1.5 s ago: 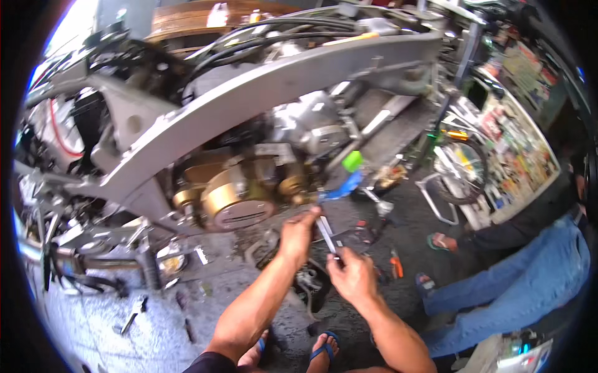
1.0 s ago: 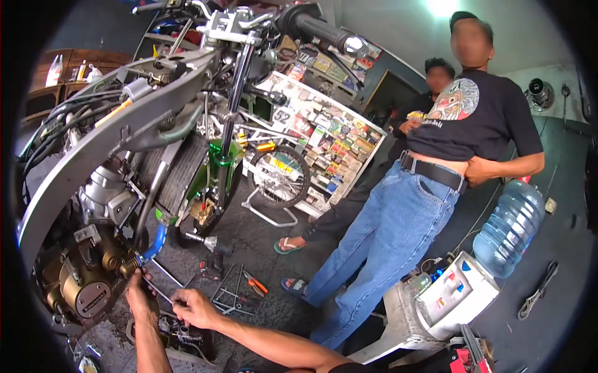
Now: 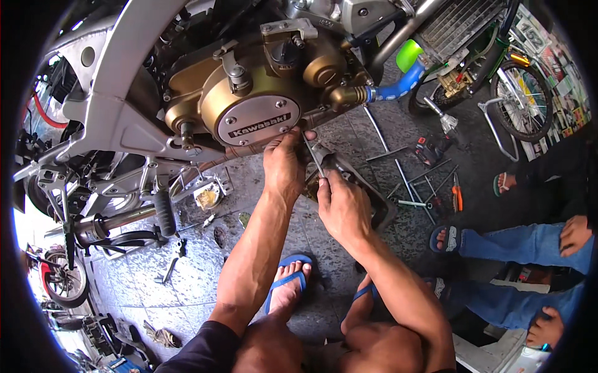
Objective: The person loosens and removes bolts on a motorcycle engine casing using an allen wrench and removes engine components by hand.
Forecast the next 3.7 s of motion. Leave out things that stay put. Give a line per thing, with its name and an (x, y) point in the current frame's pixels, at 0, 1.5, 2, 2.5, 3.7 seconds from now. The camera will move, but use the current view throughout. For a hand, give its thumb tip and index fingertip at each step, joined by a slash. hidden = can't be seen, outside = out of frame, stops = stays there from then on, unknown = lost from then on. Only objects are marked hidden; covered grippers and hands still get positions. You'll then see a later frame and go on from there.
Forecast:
silver L-shaped allen wrench: (314, 158) (313, 155) (310, 146) (303, 144) (307, 157)
left hand: (295, 127)/(303, 124) (305, 127)/(309, 134) (247, 78)/(215, 40) (282, 160)/(281, 171) (296, 125)/(301, 130)
right hand: (323, 182)/(327, 180) (304, 158)/(308, 169) (312, 151)/(309, 161) (309, 147)/(314, 158) (302, 144)/(308, 158)

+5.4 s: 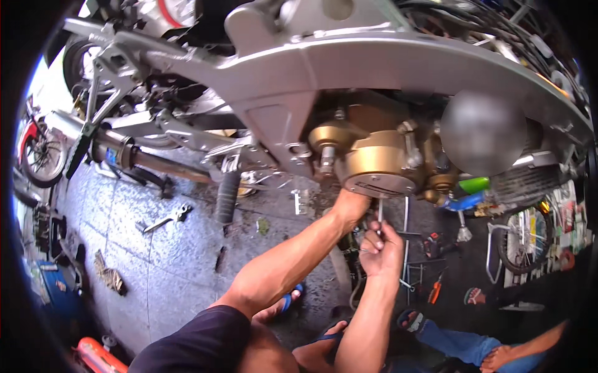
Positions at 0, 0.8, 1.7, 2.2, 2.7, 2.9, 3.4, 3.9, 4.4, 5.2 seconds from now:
silver L-shaped allen wrench: (380, 214) (388, 221) (334, 191) (330, 196) (328, 197) (319, 192) (320, 196) (307, 199) (308, 194) (322, 189)
left hand: (377, 183)/(384, 184) (385, 198)/(389, 204) (328, 184)/(324, 181) (330, 181)/(311, 186) (332, 181)/(312, 181) (327, 184)/(307, 184) unknown
right hand: (388, 221)/(383, 215) (391, 232)/(385, 224) (335, 203)/(330, 198) (326, 214)/(320, 207) (319, 209)/(314, 211) (328, 206)/(321, 203) (320, 196)/(313, 203) (310, 184)/(303, 187) (309, 184)/(306, 183) (320, 178)/(316, 186)

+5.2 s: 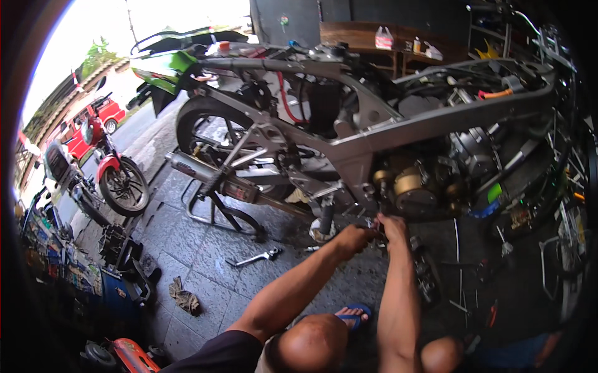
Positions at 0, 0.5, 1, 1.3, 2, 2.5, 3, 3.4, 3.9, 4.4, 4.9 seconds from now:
silver L-shaped allen wrench: (379, 220) (384, 218) (379, 219) (393, 220) (375, 229) (376, 222) (379, 227) (378, 226) (378, 226) (382, 224) (390, 229)
left hand: (377, 234)/(377, 238) (384, 230)/(381, 236) (384, 220)/(379, 224) (391, 216)/(386, 220) (377, 216)/(376, 221) (383, 218)/(380, 226) (384, 217)/(382, 226) (383, 217)/(380, 224) (385, 215)/(383, 224) (386, 214)/(385, 224) (394, 225)/(390, 235)
right hand: (377, 213)/(375, 220) (386, 216)/(382, 222) (379, 236)/(377, 238) (388, 242)/(384, 247) (382, 240)/(382, 242) (378, 239)/(374, 242) (383, 240)/(377, 239) (384, 243)/(369, 243) (377, 240)/(371, 242) (384, 237)/(372, 246) (385, 257)/(375, 259)

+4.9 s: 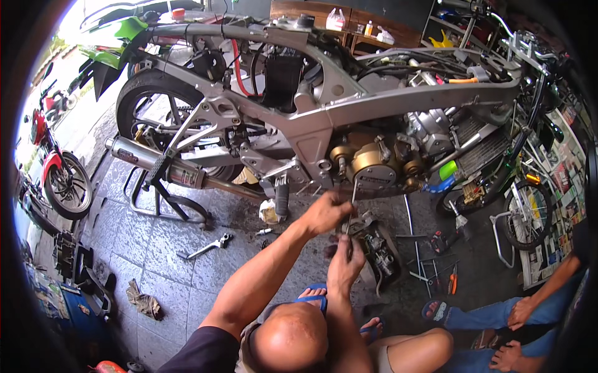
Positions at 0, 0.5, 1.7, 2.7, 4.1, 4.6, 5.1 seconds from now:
silver L-shaped allen wrench: (351, 207) (349, 173) (344, 170) (349, 176) hidden (355, 173) (406, 169)
left hand: (355, 203)/(351, 213) (348, 157)/(351, 172) (352, 156)/(349, 165) (350, 151)/(354, 161) (343, 144)/(348, 153) (359, 156)/(361, 166) (406, 170)/(412, 176)
right hand: (349, 235)/(339, 238) (350, 197)/(347, 199) (343, 168)/(343, 171) (347, 165)/(345, 171) (344, 158)/(345, 153) (361, 183)/(366, 175) (411, 184)/(412, 179)

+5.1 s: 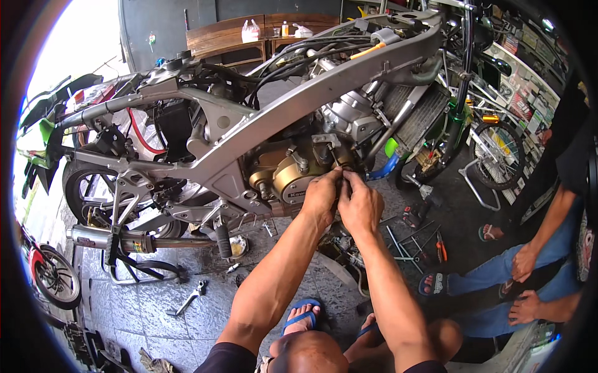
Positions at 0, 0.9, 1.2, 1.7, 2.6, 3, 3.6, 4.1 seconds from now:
silver L-shaped allen wrench: (337, 166) (344, 163) (349, 175) (354, 182) (352, 177) (352, 177) (353, 181) (352, 186)
left hand: (339, 167)/(348, 171) (344, 165)/(356, 166) (347, 164)/(354, 172) (351, 173)/(359, 181) (352, 176)/(365, 182) (352, 175)/(360, 185) (352, 176)/(360, 186) (342, 176)/(357, 182)
right hand: (346, 181)/(347, 174) (352, 168)/(351, 171) (351, 179)/(356, 188) (356, 188)/(357, 197) (357, 192)/(357, 204) (357, 189)/(357, 201) (358, 206)/(366, 201) (366, 202)/(366, 214)

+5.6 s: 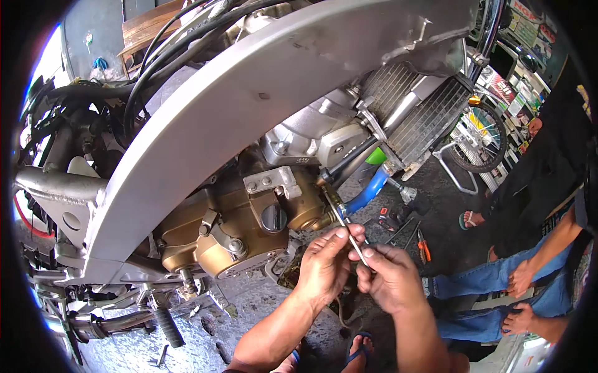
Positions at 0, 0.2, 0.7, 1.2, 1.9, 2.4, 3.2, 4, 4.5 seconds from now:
silver L-shaped allen wrench: (351, 239) (345, 232) (345, 231) (347, 233) (350, 233) (337, 211) (334, 211) (331, 236) (334, 236)
left hand: (338, 229)/(354, 231) (347, 227)/(352, 237) (343, 223)/(355, 229) (342, 222)/(355, 228) (344, 222)/(357, 230) (339, 215)/(355, 217) (309, 280)/(323, 285) (321, 233)/(328, 227) (322, 229)/(326, 226)
right hand: (366, 252)/(350, 259) (351, 250)/(350, 256) (349, 255)/(349, 264) (350, 252)/(348, 259) (351, 249)/(351, 261) (353, 238)/(358, 218) (353, 233)/(346, 216) (344, 257)/(342, 243) (347, 252)/(339, 239)

